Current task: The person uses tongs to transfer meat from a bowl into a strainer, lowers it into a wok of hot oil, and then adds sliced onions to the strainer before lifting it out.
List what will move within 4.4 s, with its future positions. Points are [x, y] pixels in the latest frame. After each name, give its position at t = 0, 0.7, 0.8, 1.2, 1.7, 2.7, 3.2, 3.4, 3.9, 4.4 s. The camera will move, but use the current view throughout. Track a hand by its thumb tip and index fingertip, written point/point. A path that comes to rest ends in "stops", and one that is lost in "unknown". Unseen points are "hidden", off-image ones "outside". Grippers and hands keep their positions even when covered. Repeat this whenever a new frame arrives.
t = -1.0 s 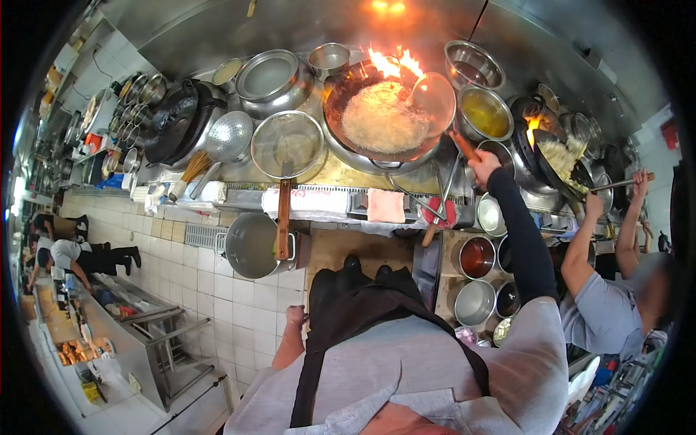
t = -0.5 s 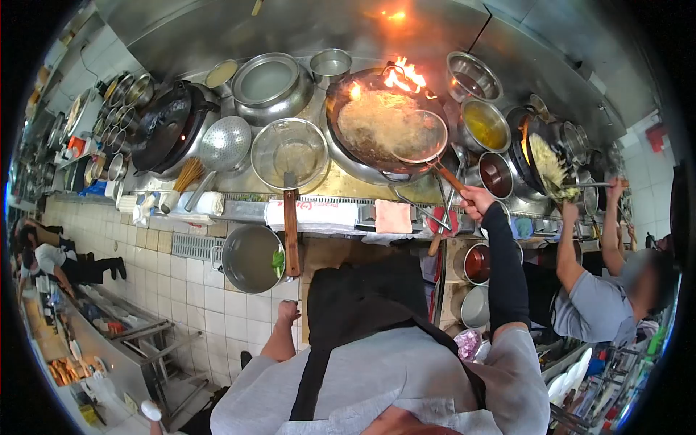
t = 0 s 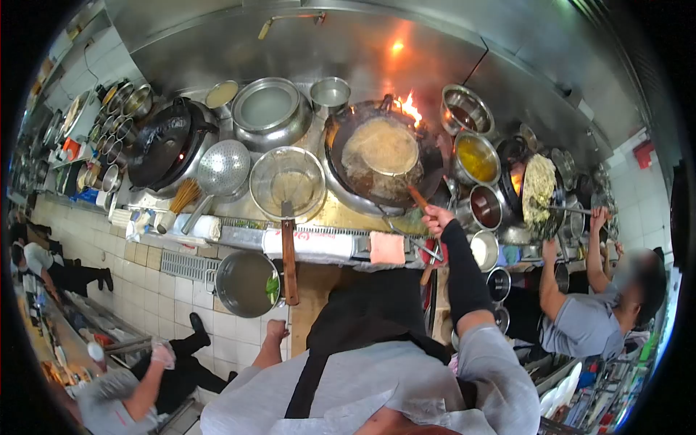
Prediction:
small mesh skimmer with wooden handle: [389, 150] [379, 154] [379, 155] [325, 156] [381, 126] [389, 147] [320, 140] [318, 84] [274, 101] [268, 187]
fried meat pieces: [381, 150] [373, 145] [372, 146] [322, 150] [291, 182] [292, 182] [291, 182] [290, 183] [286, 175] [284, 175]
left hand: [287, 326]/[286, 326] [271, 278]/[284, 282] [277, 274]/[290, 277] [286, 272]/[289, 273] [281, 272]/[286, 273] [283, 280]/[288, 278] [280, 280]/[284, 279] [272, 279]/[277, 280] [259, 269]/[261, 272] [252, 265]/[253, 267]
right hand: [427, 207]/[428, 208] [420, 220]/[417, 220] [420, 225]/[418, 224] [389, 234]/[386, 222] [415, 213]/[421, 199] [418, 209]/[415, 205] [384, 214]/[387, 195] [349, 173]/[353, 156] [315, 215]/[322, 193] [325, 269]/[323, 247]

